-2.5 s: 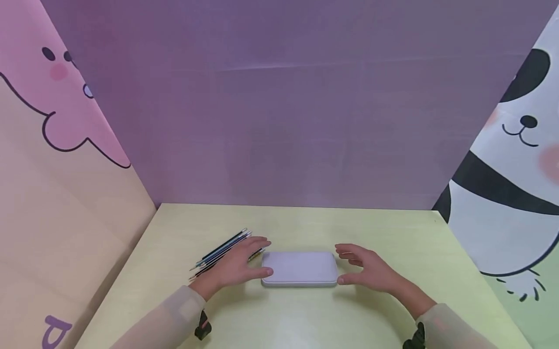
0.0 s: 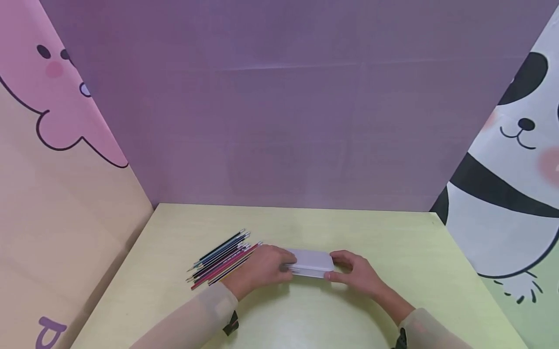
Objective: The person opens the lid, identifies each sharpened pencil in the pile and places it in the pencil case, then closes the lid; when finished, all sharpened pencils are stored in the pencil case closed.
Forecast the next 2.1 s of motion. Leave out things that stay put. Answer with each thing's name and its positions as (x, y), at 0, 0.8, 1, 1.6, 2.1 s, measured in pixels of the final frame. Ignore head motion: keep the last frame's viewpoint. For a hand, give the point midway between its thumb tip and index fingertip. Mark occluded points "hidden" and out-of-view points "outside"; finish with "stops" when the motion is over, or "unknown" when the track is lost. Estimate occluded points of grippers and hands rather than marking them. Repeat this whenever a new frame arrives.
left hand: (300, 266) (299, 252) (293, 248) (283, 234) (279, 224)

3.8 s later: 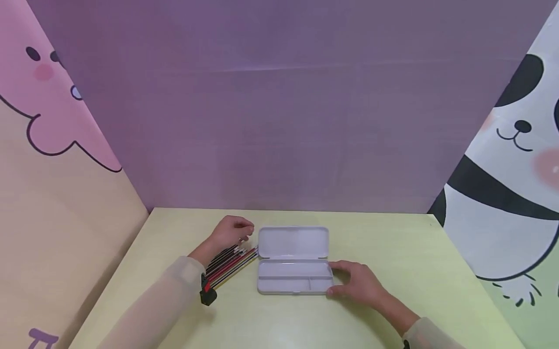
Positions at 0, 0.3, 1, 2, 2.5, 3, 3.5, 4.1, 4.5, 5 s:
black and silver pencil: hidden (216, 251) (216, 252) (210, 251) (220, 248) (267, 252) (302, 268) (303, 272) stops
left hand: (265, 226) (234, 234) (227, 254) (221, 251) (232, 245) (275, 251) (307, 265) (308, 270) (309, 272) (299, 264)

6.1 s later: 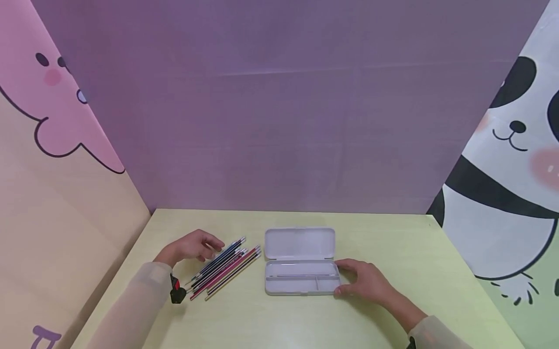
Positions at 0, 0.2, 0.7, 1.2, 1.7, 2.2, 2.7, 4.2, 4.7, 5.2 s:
teal pencil: (216, 258) (216, 258) (216, 258) (218, 255) (212, 256) (220, 248) (257, 249) (302, 274) stops
left hand: (232, 248) (233, 250) (233, 252) (232, 252) (229, 250) (241, 239) (279, 243) (318, 268) (317, 267) (284, 253)

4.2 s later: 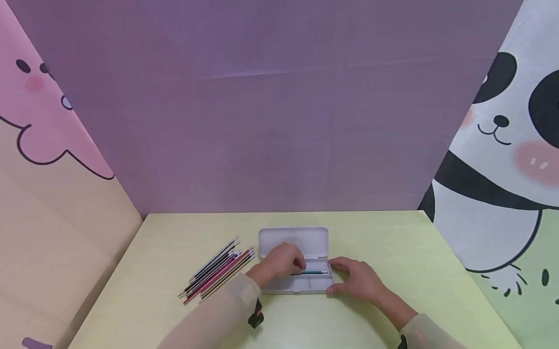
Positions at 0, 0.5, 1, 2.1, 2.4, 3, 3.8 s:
blue pencil: (213, 258) (213, 258) (213, 258) (213, 258) (214, 257) (209, 255) (238, 251)
left hand: (311, 268) (311, 266) (277, 253) (227, 254) (227, 254) (226, 254) (256, 245)

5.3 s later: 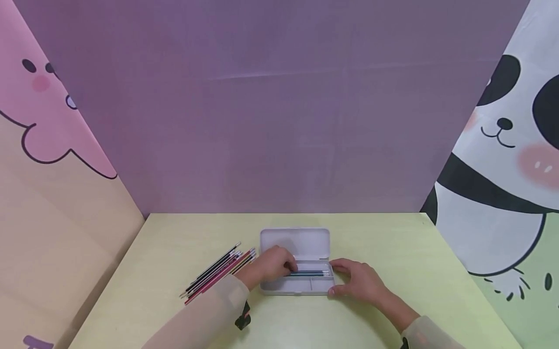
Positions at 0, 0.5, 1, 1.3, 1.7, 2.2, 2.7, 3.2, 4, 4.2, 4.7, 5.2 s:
dark navy pencil: (214, 265) (214, 265) (214, 265) (214, 265) (214, 265) (214, 265) (212, 261) (213, 259) (240, 249) (259, 250) (295, 262) (297, 268)
left hand: (303, 268) (303, 268) (288, 259) (255, 247) (228, 253) (227, 259) (228, 260) (228, 256) (257, 245) (274, 247) (299, 259) (300, 263)

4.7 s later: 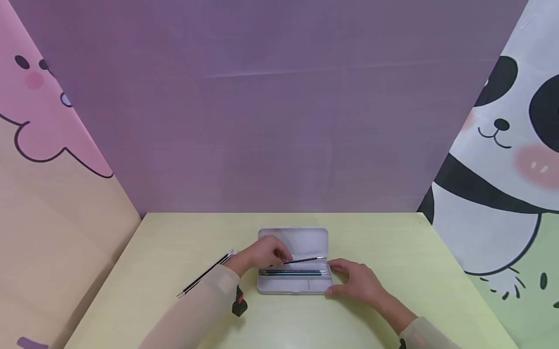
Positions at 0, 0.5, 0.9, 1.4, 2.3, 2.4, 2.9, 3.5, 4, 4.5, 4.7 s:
black patterned pencil: (206, 272) (206, 272) (206, 272) (206, 272) (206, 272) (206, 272) (206, 272) (205, 270) (203, 266) (206, 259) (216, 256)
left hand: (297, 259) (298, 263) (299, 263) (298, 267) (237, 253) (231, 255) (225, 263) (225, 263) (223, 259) (226, 250) (236, 248)

